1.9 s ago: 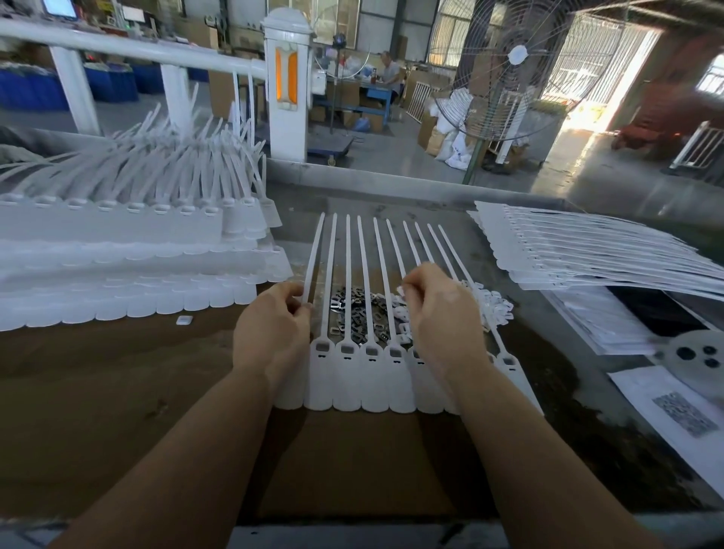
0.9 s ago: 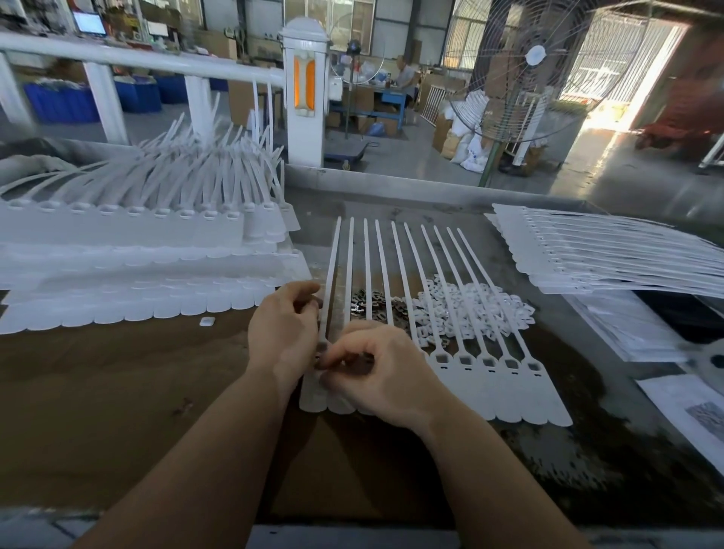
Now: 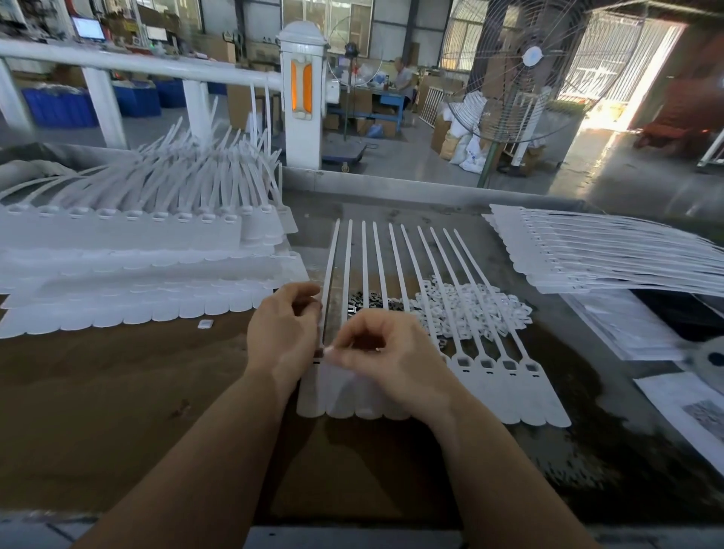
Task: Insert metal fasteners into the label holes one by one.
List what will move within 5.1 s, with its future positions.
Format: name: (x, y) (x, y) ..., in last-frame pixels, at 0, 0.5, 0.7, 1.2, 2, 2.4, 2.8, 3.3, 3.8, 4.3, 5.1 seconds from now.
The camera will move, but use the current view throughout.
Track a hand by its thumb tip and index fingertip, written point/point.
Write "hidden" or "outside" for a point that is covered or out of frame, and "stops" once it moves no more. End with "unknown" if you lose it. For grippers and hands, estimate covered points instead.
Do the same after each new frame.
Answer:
small white fastener insert: (328, 352) (371, 316) (366, 317) (355, 312) (317, 354) (317, 353) (316, 352) (317, 354) (317, 351) hidden hidden
left hand: (311, 297)/(319, 281) (355, 309)/(364, 301) (367, 321)/(374, 306) (352, 310)/(356, 307) (318, 341)/(318, 341) (318, 342)/(318, 341) (319, 342)/(318, 339) (322, 352)/(317, 342) (324, 313)/(317, 306) (319, 311)/(313, 296) (318, 312)/(312, 296)
right hand: (324, 356)/(331, 353) (373, 314)/(367, 312) (370, 318)/(361, 312) (374, 313)/(367, 309) (373, 317)/(365, 311) (372, 319)/(364, 314) (370, 318)/(362, 314) (370, 319)/(362, 315) (373, 319)/(363, 315) (449, 296)/(432, 286) (439, 322)/(430, 312)

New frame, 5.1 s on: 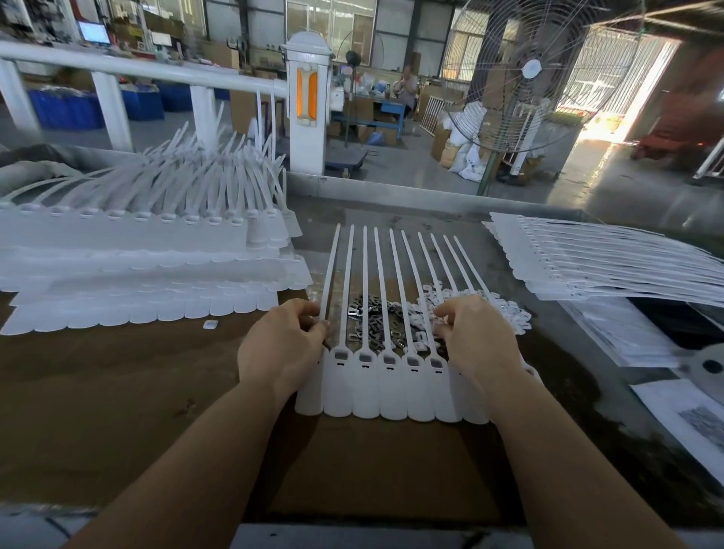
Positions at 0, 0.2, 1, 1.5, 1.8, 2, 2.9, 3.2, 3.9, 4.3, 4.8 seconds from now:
small white fastener insert: hidden hidden hidden hidden hidden hidden hidden hidden (375, 329) (365, 353) (364, 353)
right hand: (440, 326)/(431, 316) (443, 327)/(431, 323) (341, 333)/(335, 334) (338, 338)/(330, 340) (340, 347)/(331, 344) (338, 348)/(331, 344) (440, 331)/(425, 322) (436, 325)/(427, 321) (376, 321)/(369, 316) (362, 340)/(359, 341) (362, 343)/(358, 347)

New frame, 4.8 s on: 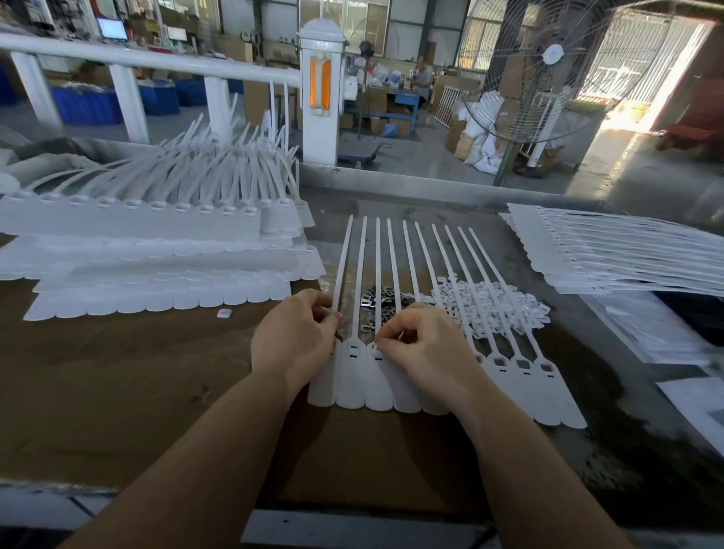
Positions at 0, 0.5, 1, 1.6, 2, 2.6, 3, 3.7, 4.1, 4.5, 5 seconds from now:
small white fastener insert: hidden hidden hidden hidden hidden hidden hidden hidden hidden (429, 309) (403, 334)
right hand: (374, 333)/(370, 337) (385, 337)/(370, 338) (399, 340)/(373, 349) (396, 343)/(373, 347) (393, 344)/(378, 359) (401, 339)/(369, 342) (397, 348)/(375, 358) (457, 311)/(444, 305) (433, 305)/(422, 299) (434, 299)/(428, 297) (410, 328)/(398, 321)

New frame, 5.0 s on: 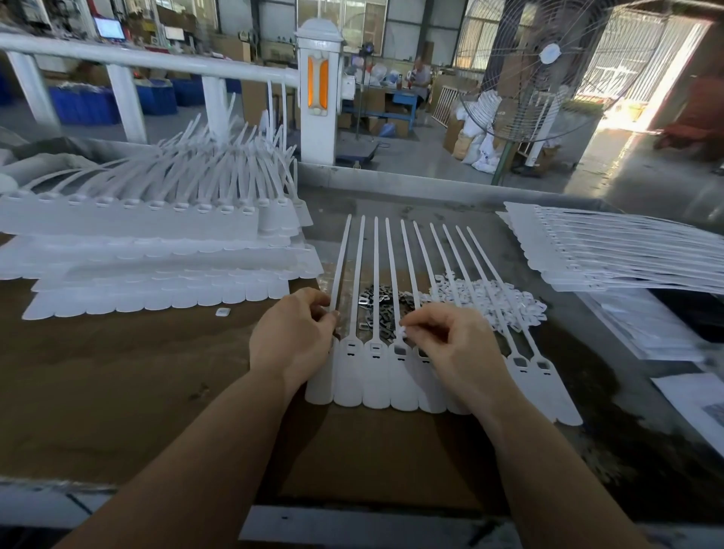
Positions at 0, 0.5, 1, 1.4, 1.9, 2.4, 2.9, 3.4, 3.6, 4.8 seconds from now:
small white fastener insert: (400, 332) (399, 345) stops
right hand: (408, 325)/(395, 319) (403, 339)/(394, 341) (402, 339)/(396, 341) (417, 340)/(396, 343) (412, 343)/(400, 356) (448, 325)/(424, 322) (460, 312)/(451, 297) (454, 310)/(443, 300) (452, 309)/(444, 296) (446, 300)/(439, 300)

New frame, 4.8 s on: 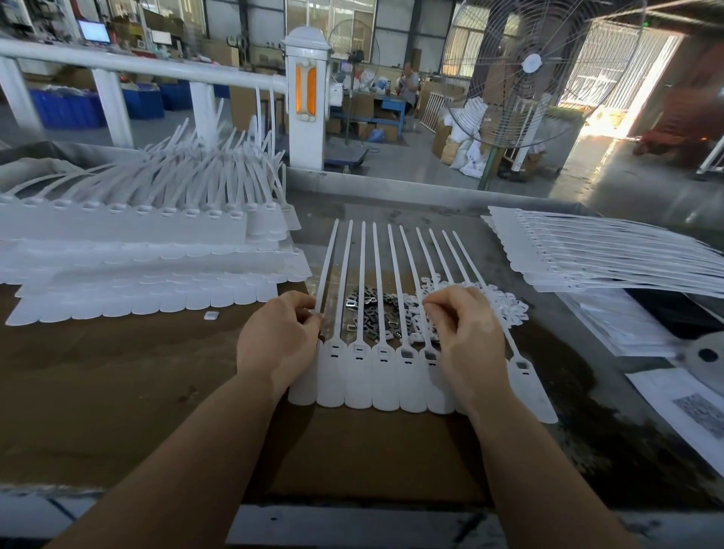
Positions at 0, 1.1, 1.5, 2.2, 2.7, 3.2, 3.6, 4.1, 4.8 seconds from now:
small white fastener insert: hidden (411, 336) (406, 342) (405, 351) stops
right hand: (430, 302)/(424, 303) (415, 329)/(406, 321) (409, 338)/(402, 335) (408, 340)/(401, 339) (409, 342)/(401, 343) (408, 343)/(397, 345) (412, 342)/(398, 342) (425, 345)/(403, 353) (463, 318)/(451, 296)

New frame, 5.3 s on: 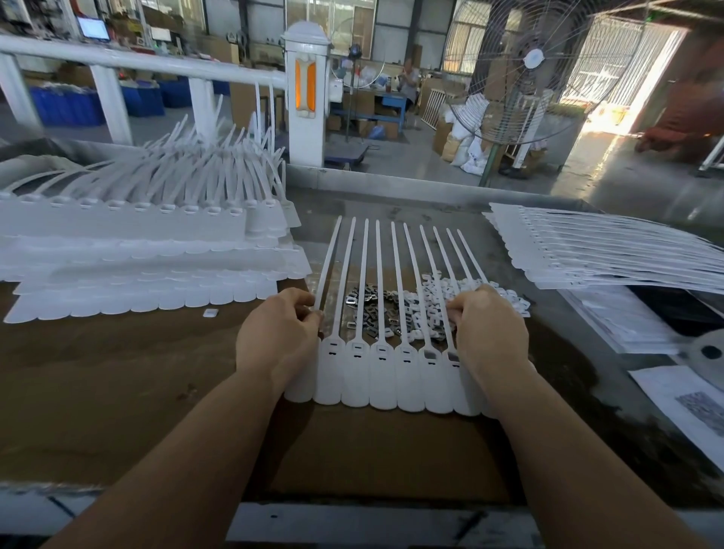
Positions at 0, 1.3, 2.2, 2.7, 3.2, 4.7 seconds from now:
right hand: (456, 309)/(449, 300) (434, 332)/(424, 330) (430, 337)/(426, 340) (434, 334)/(432, 342) (434, 334)/(428, 339) (433, 340)/(429, 341)

